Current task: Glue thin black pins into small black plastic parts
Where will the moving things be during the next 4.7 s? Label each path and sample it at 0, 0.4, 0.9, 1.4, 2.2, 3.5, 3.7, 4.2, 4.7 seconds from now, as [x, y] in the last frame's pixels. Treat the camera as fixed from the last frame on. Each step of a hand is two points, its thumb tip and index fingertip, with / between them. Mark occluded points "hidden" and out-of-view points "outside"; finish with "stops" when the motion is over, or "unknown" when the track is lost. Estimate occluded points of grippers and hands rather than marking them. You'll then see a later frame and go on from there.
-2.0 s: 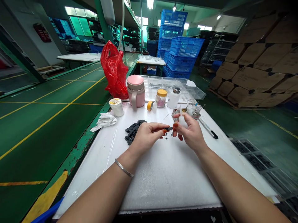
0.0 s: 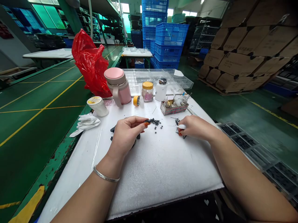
white glue bottle: [182, 127] [180, 129] [179, 132] [181, 119] [177, 125] [172, 132] [175, 128] [178, 128] [177, 125]
small black plastic part: [148, 121] [148, 121] [150, 121] [153, 125] [158, 125] [160, 126] stops
left hand: [150, 123]/[149, 121] [149, 123]/[149, 120] [151, 122]/[149, 121] [154, 126]/[153, 124] [158, 131]/[158, 126] [162, 130]/[158, 128] [162, 129]/[159, 127] [162, 129]/[157, 124] [162, 130]/[148, 112]
right hand: [182, 133]/[181, 134] [182, 134]/[182, 135] [184, 134]/[184, 136] [172, 125]/[173, 127] [165, 127]/[165, 128] [168, 131]/[165, 131] [165, 128]/[167, 131] [164, 128]/[166, 131] [163, 130]/[165, 133]

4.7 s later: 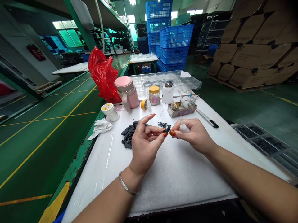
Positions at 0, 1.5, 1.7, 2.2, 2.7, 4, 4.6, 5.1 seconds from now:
small black plastic part: [167, 129] [168, 129] [167, 130] [172, 122] [171, 122] [169, 129] [168, 134] [168, 130]
thin black pin: hidden hidden hidden hidden hidden [163, 130] [158, 127] hidden
left hand: [169, 133]/[155, 115] [169, 135]/[167, 132] [169, 135]/[167, 132] [161, 131]/[162, 131] [160, 136]/[164, 136] [164, 132]/[163, 127] [159, 129]/[159, 126] [164, 134]/[163, 130]
right hand: [170, 132]/[172, 136] [168, 133]/[172, 138] [168, 134]/[171, 138] [173, 124]/[176, 129] [173, 125]/[174, 129] [170, 131]/[174, 137] [170, 137]/[174, 140] [170, 133]/[174, 136]

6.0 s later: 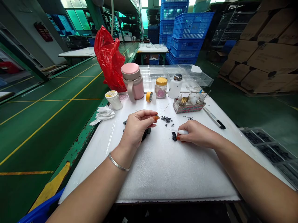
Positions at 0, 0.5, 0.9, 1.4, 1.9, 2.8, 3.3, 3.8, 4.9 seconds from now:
white glue bottle: [183, 132] [185, 122] [183, 122] [186, 116] [195, 119] stops
small black plastic part: [174, 136] [171, 123] [171, 123] [163, 122] stops
left hand: [160, 117]/[158, 114] [170, 131]/[171, 126] [171, 128]/[170, 125] [163, 125]/[164, 123] stops
right hand: [179, 138]/[183, 142] [174, 127]/[176, 130] [172, 125]/[175, 130] [183, 118]/[177, 114] [187, 123]/[190, 118] stops

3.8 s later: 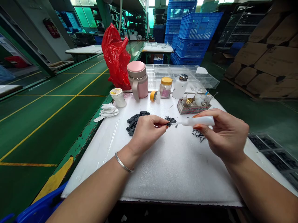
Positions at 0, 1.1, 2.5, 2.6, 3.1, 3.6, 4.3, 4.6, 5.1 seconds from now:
white glue bottle: [201, 121] [201, 120] [192, 125] [192, 124] [199, 123] [201, 127] [199, 127] [198, 129] [200, 127]
small black plastic part: [169, 125] [168, 124] [176, 124] [176, 124] [181, 123] stops
left hand: [166, 127]/[170, 124] [167, 127]/[170, 124] [176, 130]/[175, 126] [176, 130]/[176, 126] [174, 128]/[174, 122] [176, 127]/[176, 122] [174, 128]/[175, 122] [174, 128]/[175, 121] [174, 126]/[173, 124]
right hand: [191, 125]/[196, 120] [192, 123]/[196, 118] [176, 127]/[179, 131] [175, 127]/[177, 128] [180, 124]/[183, 127] [182, 127]/[183, 130] [180, 128]/[181, 131] [182, 127]/[181, 130] [181, 126]/[182, 128]

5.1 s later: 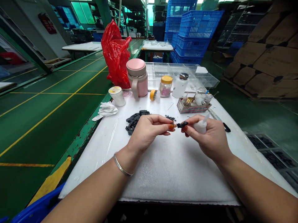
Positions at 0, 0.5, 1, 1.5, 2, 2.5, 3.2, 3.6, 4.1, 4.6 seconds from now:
white glue bottle: [201, 126] [197, 127] [195, 128] [196, 128] [199, 134] [199, 136] [194, 135] [195, 128] stops
small black plastic part: [182, 125] [179, 126] [178, 127] [178, 128] [180, 133] [179, 136] [177, 135] [178, 129] [176, 129] [178, 126]
left hand: [175, 126]/[174, 123] [173, 126]/[175, 125] [173, 127]/[176, 126] [172, 127]/[177, 129] [177, 134]/[175, 133] [179, 139]/[174, 136] [175, 137]/[172, 134] [176, 132]/[173, 129] [176, 130]/[171, 129] [175, 126]/[170, 127]
right hand: [182, 126]/[183, 128] [182, 128]/[181, 130] [181, 128]/[180, 131] [181, 129]/[180, 131] [185, 132]/[181, 135] [181, 135]/[180, 137] [179, 134]/[179, 138] [178, 131]/[179, 131] [175, 133]/[178, 130] [178, 130]/[180, 133]

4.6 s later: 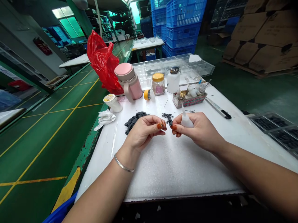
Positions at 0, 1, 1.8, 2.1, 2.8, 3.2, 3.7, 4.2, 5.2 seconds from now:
white glue bottle: [186, 121] [189, 125] [199, 116] [196, 114] [193, 125] [194, 129] [193, 129] [193, 129] [194, 126]
small black plastic part: [171, 124] [169, 124] [176, 119] [178, 121] [172, 131] [172, 133] [171, 133] [171, 134] [173, 130]
thin black pin: hidden hidden [169, 121] [164, 122] [165, 122] hidden hidden hidden [162, 121]
left hand: [166, 124]/[163, 126] [172, 130]/[168, 129] [167, 126]/[163, 127] [165, 122]/[161, 124] [167, 125]/[164, 125] [169, 126]/[167, 129] [172, 128]/[169, 131] [171, 127]/[169, 130] [163, 123]/[161, 117]
right hand: [170, 128]/[173, 130] [175, 125]/[173, 125] [178, 119]/[180, 122] [179, 119]/[182, 124] [174, 131]/[177, 135] [176, 132]/[179, 139] [176, 132]/[178, 139] [175, 132]/[179, 140] [177, 129]/[180, 135]

